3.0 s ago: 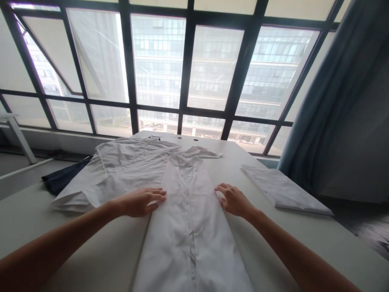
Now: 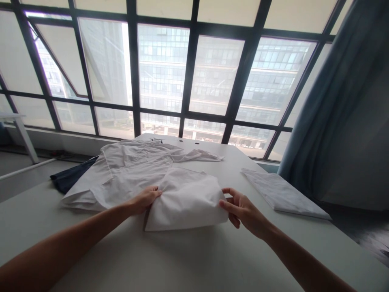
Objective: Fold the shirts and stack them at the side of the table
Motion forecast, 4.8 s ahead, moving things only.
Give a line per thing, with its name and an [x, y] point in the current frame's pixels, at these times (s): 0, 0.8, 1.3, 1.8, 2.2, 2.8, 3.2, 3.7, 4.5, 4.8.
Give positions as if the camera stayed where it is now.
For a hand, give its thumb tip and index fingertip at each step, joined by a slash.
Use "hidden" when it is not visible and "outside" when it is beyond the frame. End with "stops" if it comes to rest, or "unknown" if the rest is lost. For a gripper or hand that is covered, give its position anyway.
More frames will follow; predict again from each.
white shirt: [187, 200] [191, 208] [191, 197] [191, 199] [189, 203] [201, 214] [201, 213] [201, 215] [199, 192] [198, 192]
left hand: [169, 193]/[167, 193] [170, 196]/[169, 197] [177, 173]/[176, 173] [175, 182]/[173, 179] [170, 193]/[167, 181] [181, 206]/[172, 191] [181, 173]/[176, 170] [195, 200]/[195, 188] [191, 192]/[186, 181] [191, 192]/[185, 181]
right hand: [217, 201]/[215, 195] [214, 211]/[222, 220] [215, 181]/[216, 166] [212, 203]/[220, 190] [217, 229]/[224, 207] [217, 186]/[222, 189] [215, 176]/[217, 177] [202, 195]/[207, 184] [227, 185]/[228, 188] [223, 197]/[234, 207]

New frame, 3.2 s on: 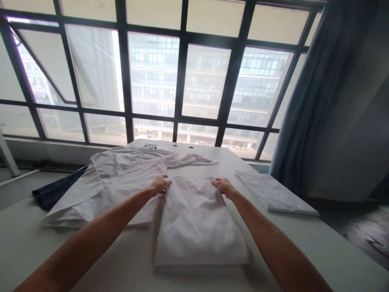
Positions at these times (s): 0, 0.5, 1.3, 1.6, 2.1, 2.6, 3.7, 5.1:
white shirt: [198, 221] [197, 223] [195, 199] [194, 199] [194, 198] [192, 200] [194, 204] [197, 213]
left hand: [176, 180]/[170, 177] [191, 208]/[191, 195] [187, 199]/[181, 188] [187, 199]/[180, 188] [186, 199]/[180, 188] [186, 199]/[180, 188] [187, 206]/[184, 193] [183, 191]/[177, 181]
right hand: [209, 181]/[211, 182] [198, 201]/[203, 189] [222, 189]/[223, 192] [218, 202]/[229, 211] [223, 203]/[225, 204] [220, 200]/[222, 202] [220, 208]/[231, 212] [199, 185]/[204, 178]

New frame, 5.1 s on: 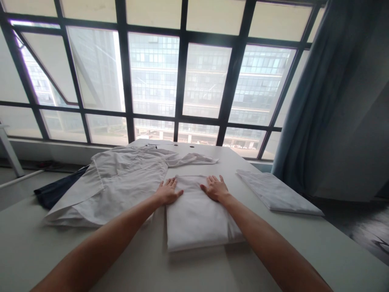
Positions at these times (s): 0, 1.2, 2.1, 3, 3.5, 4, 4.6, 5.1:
white shirt: [198, 213] [195, 215] [206, 212] [264, 172] [269, 181] [246, 178] stops
white shirt: [120, 178] [120, 178] [120, 178] [120, 178] [120, 178] [120, 178] [138, 192] [159, 203]
left hand: [183, 190]/[177, 181] [212, 257]/[209, 225] [187, 202]/[175, 196] [172, 197]/[172, 190] [173, 198]/[172, 190] [169, 195]/[167, 187] [175, 213]/[171, 219] [149, 185]/[151, 178]
right hand: [200, 184]/[205, 177] [196, 191]/[197, 182] [217, 188]/[224, 191] [279, 153]/[292, 151] [257, 192]/[256, 192] unknown

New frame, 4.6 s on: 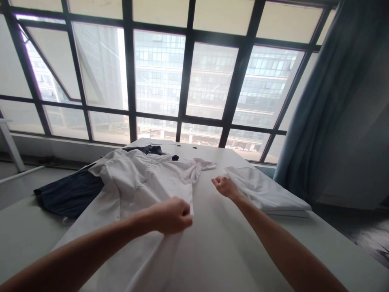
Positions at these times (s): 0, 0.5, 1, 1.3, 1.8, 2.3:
white shirt: [146, 199] [164, 207] [189, 201] [189, 202] [198, 208] [199, 221]
left hand: [184, 221]/[180, 228] [154, 188]/[156, 180] [161, 191]/[161, 179] [163, 191]/[163, 181] [173, 210]/[174, 207] [126, 213]/[124, 214]
right hand: [212, 180]/[215, 182] [207, 176]/[205, 172] unknown

